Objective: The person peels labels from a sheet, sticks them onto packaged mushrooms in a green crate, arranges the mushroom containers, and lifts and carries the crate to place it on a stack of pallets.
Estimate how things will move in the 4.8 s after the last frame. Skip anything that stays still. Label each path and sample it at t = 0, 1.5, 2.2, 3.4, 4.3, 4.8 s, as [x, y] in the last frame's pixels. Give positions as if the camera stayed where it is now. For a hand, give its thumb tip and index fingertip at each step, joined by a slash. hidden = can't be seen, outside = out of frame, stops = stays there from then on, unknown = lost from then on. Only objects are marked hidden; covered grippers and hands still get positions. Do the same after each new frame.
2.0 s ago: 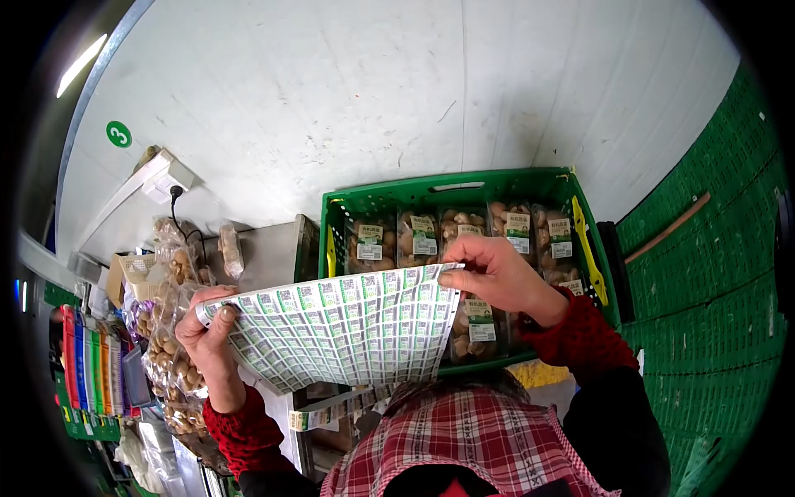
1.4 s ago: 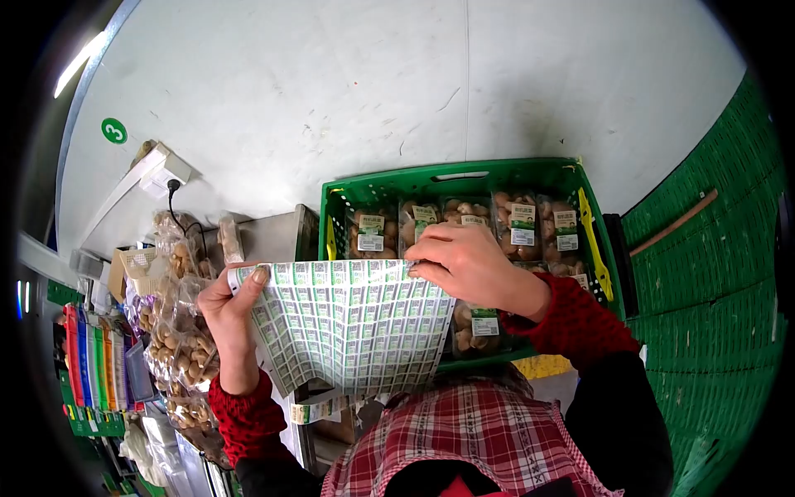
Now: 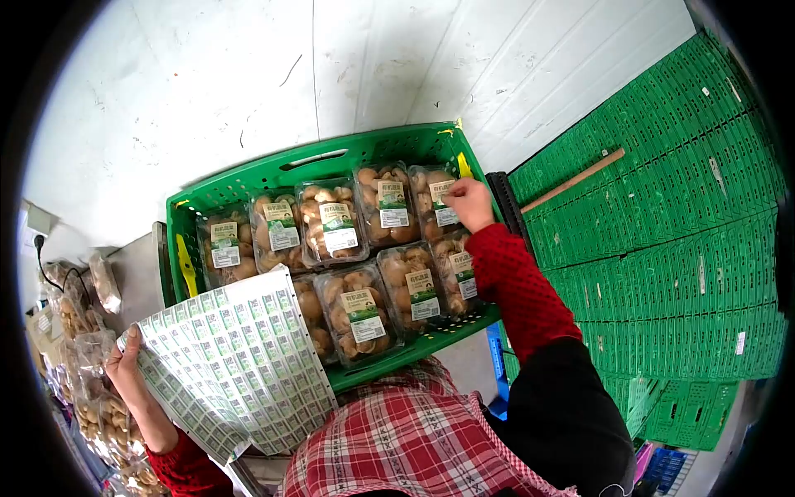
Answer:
sheet of green and white labels: [230, 367] [200, 416] [214, 413] [164, 396] [168, 397] [149, 355]
left hand: [130, 327]/[138, 331] [132, 415]/[127, 404] [132, 360]/[133, 366] [89, 396]/[90, 385] [90, 394]/[91, 384] [78, 363]/[73, 354]
right hand: [444, 196]/[450, 193] [246, 383]/[225, 354] [255, 378]/[253, 374] [363, 308]/[370, 300] stops

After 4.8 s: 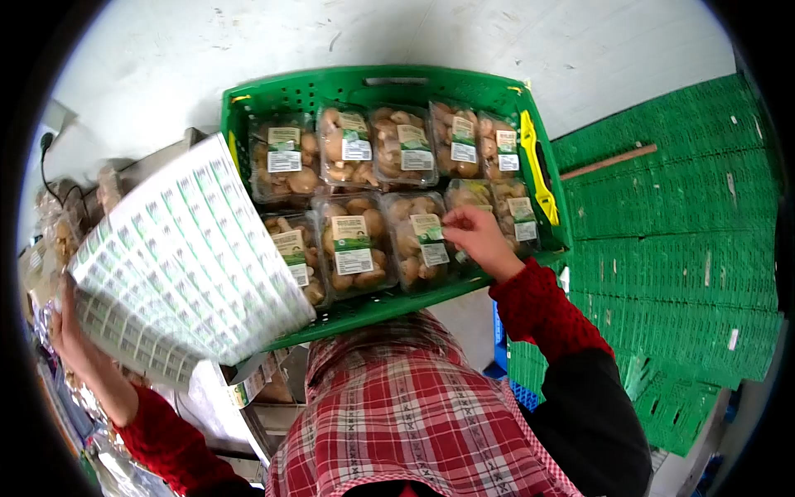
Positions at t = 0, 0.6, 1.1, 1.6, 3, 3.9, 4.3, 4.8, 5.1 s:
sheet of green and white labels: [180, 267] [130, 224] stops
small green and white sticker: [441, 231] [439, 246] [414, 297] [414, 315] [393, 296] [399, 304] [403, 301] [410, 302] [411, 300]
left hand: [71, 288]/[66, 278] [103, 280]/[88, 286] [409, 282]/[412, 286] [384, 284]/[393, 293] [392, 318]/[403, 306] [395, 319]/[410, 315] [394, 315]/[408, 312] unknown
right hand: [445, 234]/[444, 224] [445, 247]/[446, 234] [431, 294]/[433, 280] [429, 307]/[431, 296] [416, 318]/[415, 302] [416, 312]/[423, 306] [417, 301]/[423, 297] [422, 302]/[427, 296] [424, 300]/[427, 294]

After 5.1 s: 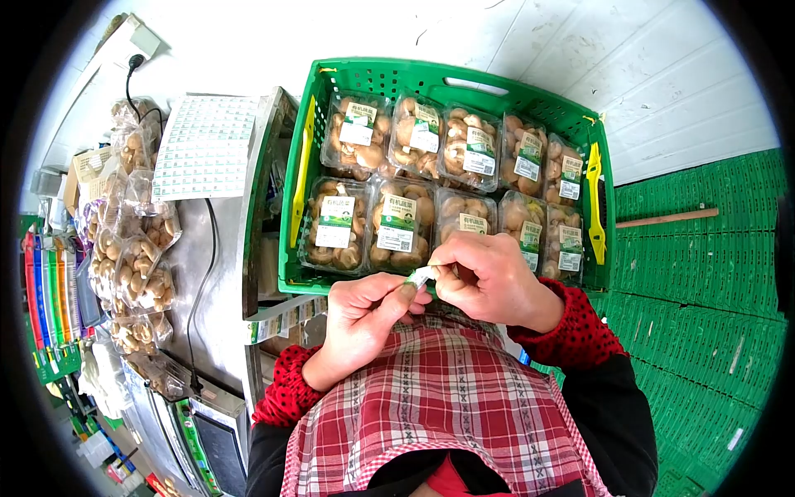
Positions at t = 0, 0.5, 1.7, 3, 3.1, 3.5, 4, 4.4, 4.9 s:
small green and white sticker: [427, 272] [436, 245] [399, 287] [411, 285] [412, 287] [414, 279] [443, 263] [471, 235] hidden
small green and white sticker: [415, 278] [383, 236] [374, 238] [380, 221] [378, 220] [389, 221] [361, 219] [344, 223] [357, 254]
left hand: [409, 288]/[424, 290] [384, 258]/[398, 241] [389, 297]/[390, 230] [385, 286]/[392, 215] [388, 287]/[390, 214] [403, 295]/[397, 217] [374, 279]/[369, 217] [357, 277]/[355, 220] [345, 300]/[366, 257]
right hand: [439, 275]/[442, 268] [449, 249]/[449, 241] [420, 290]/[419, 273] [421, 284]/[424, 278] [422, 285]/[424, 279] [420, 289]/[422, 271] [450, 263]/[456, 261] [474, 233]/[486, 234] [437, 214]/[446, 206]

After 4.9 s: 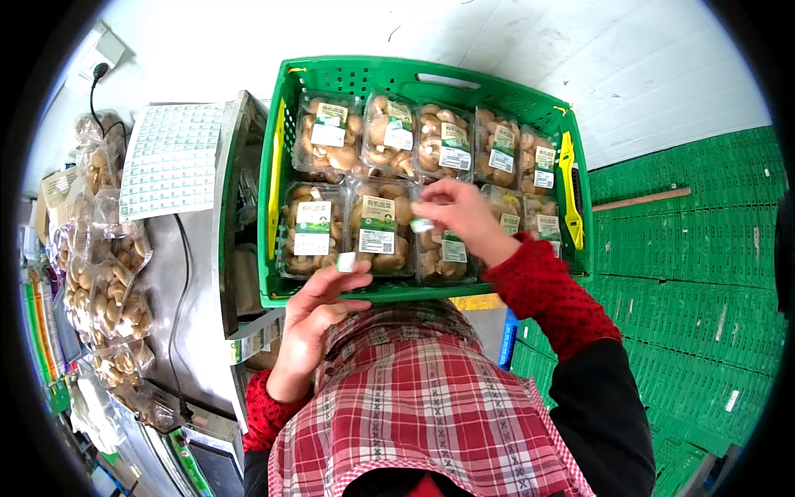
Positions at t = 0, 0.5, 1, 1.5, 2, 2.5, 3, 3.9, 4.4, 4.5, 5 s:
small green and white sticker: [421, 225] [385, 220] hidden hidden hidden hidden hidden hidden hidden hidden hidden
small green and white sticker: [347, 262] [329, 288] [331, 307] [311, 228] [310, 230] [310, 224] [321, 224] hidden hidden hidden hidden
clear pack of mushrooms: hidden hidden hidden hidden hidden hidden hidden hidden [129, 310] [126, 309] [123, 215]
clear pack of mushrooms: hidden hidden hidden hidden hidden hidden hidden [72, 296] [83, 303] [82, 309] [117, 366]
left hand: [337, 311]/[354, 263] [328, 326]/[338, 287] [331, 326]/[342, 307] [258, 300]/[243, 266] [266, 304]/[258, 272] [260, 313]/[254, 279] [220, 306]/[220, 294] [92, 275]/[73, 289] [77, 305]/[67, 329] [74, 320]/[71, 344] [107, 389]/[114, 369]
right hand: [419, 213]/[427, 204] [385, 218]/[393, 201] [340, 297]/[340, 298] [312, 227]/[317, 228] [315, 226]/[331, 220] [315, 230]/[336, 222] [468, 238]/[481, 245] [324, 241]/[330, 244] [116, 265]/[129, 266] [117, 269]/[127, 267] [137, 145]/[142, 130]

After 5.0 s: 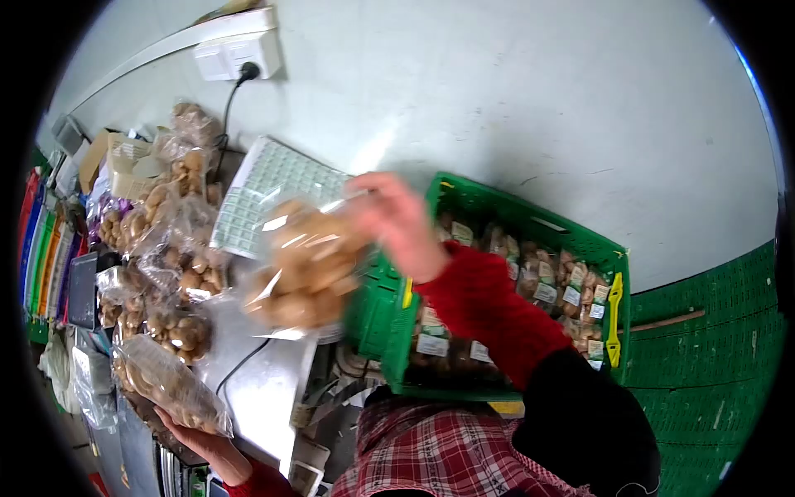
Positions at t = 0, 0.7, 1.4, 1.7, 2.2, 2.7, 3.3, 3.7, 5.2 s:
clear pack of mushrooms: [304, 267] [454, 242] [464, 231] [460, 227] hidden hidden hidden hidden [461, 234]
clear pack of mushrooms: [171, 385] [388, 295] [518, 251] [507, 254] hidden hidden hidden hidden hidden
clear pack of mushrooms: [144, 363] [144, 363] [144, 363] [144, 363] [144, 363] [165, 360] [186, 364] [252, 406] [549, 255]
clear pack of mushrooms: hidden hidden hidden hidden [168, 336] [196, 350] [195, 343] [235, 372] [589, 268]
clear pack of mushrooms: hidden hidden hidden hidden hidden hidden [188, 295] [262, 319] [623, 280]
left hand: [154, 406]/[160, 384] [357, 317]/[363, 292] [479, 280]/[465, 226] [475, 279]/[456, 224] [174, 363]/[162, 378] [161, 373]/[172, 378] [177, 374]/[180, 363] [244, 430]/[243, 421] [576, 268]/[556, 239]
right hand: [361, 210]/[350, 189] [477, 210]/[495, 201] [531, 221]/[524, 226] [512, 222]/[527, 217] [308, 268]/[300, 252] [193, 339]/[201, 331] [188, 313]/[191, 311] [251, 313]/[227, 298] [635, 272]/[615, 265]

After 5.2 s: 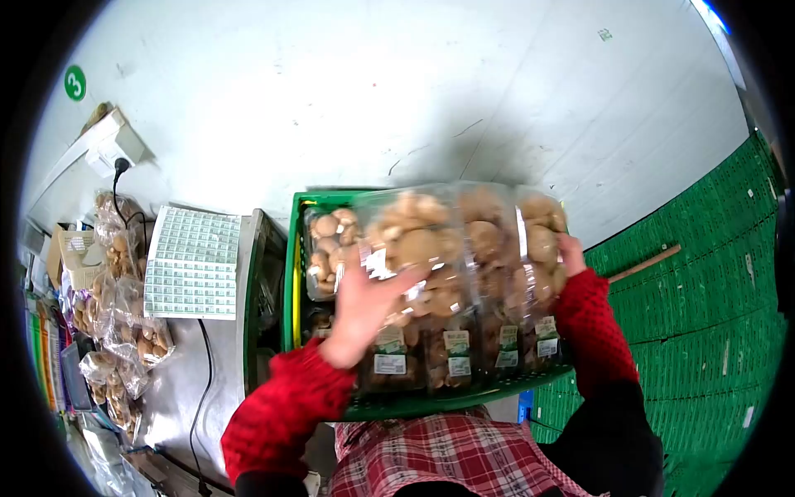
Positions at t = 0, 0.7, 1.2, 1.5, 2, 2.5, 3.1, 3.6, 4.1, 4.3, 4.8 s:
clear pack of mushrooms: [416, 252] [471, 251] [447, 246] [447, 246] hidden hidden hidden hidden hidden hidden hidden
clear pack of mushrooms: [486, 248] [522, 246] [503, 244] [502, 246] hidden hidden hidden hidden hidden hidden hidden
clear pack of mushrooms: [540, 248] [567, 250] [553, 247] [544, 249] hidden hidden hidden hidden hidden hidden hidden
clear pack of mushrooms: [96, 307] [96, 307] [96, 307] [96, 307] [96, 307] [97, 304] [133, 403] [181, 442] [186, 440] [180, 448] [186, 445]
clear pack of mushrooms: [123, 321] [123, 321] [123, 321] [123, 321] [123, 321] [123, 321] [185, 392] [192, 388] [192, 388] [189, 390] [200, 391]
clear pack of mushrooms: [148, 344] [148, 344] [148, 344] [148, 344] [148, 344] [148, 344] [148, 344] [145, 351] [161, 357] [137, 369] [137, 369]
left hand: [423, 269]/[399, 237] [473, 238]/[458, 210] [503, 289]/[516, 250] [498, 289]/[510, 247] [437, 326]/[422, 272] [89, 314]/[109, 322] [135, 416]/[134, 409] [183, 454]/[178, 449] [189, 451]/[185, 446] [183, 457]/[180, 456] [187, 456]/[186, 453]
right hand: [553, 236]/[528, 233] [579, 250]/[571, 235] [558, 232]/[576, 217] [536, 241]/[555, 217] [498, 199]/[502, 177] [143, 310]/[160, 281] [181, 337]/[193, 329] [155, 340]/[167, 331] [182, 341]/[171, 308] [185, 417]/[159, 386] [172, 380]/[172, 371]

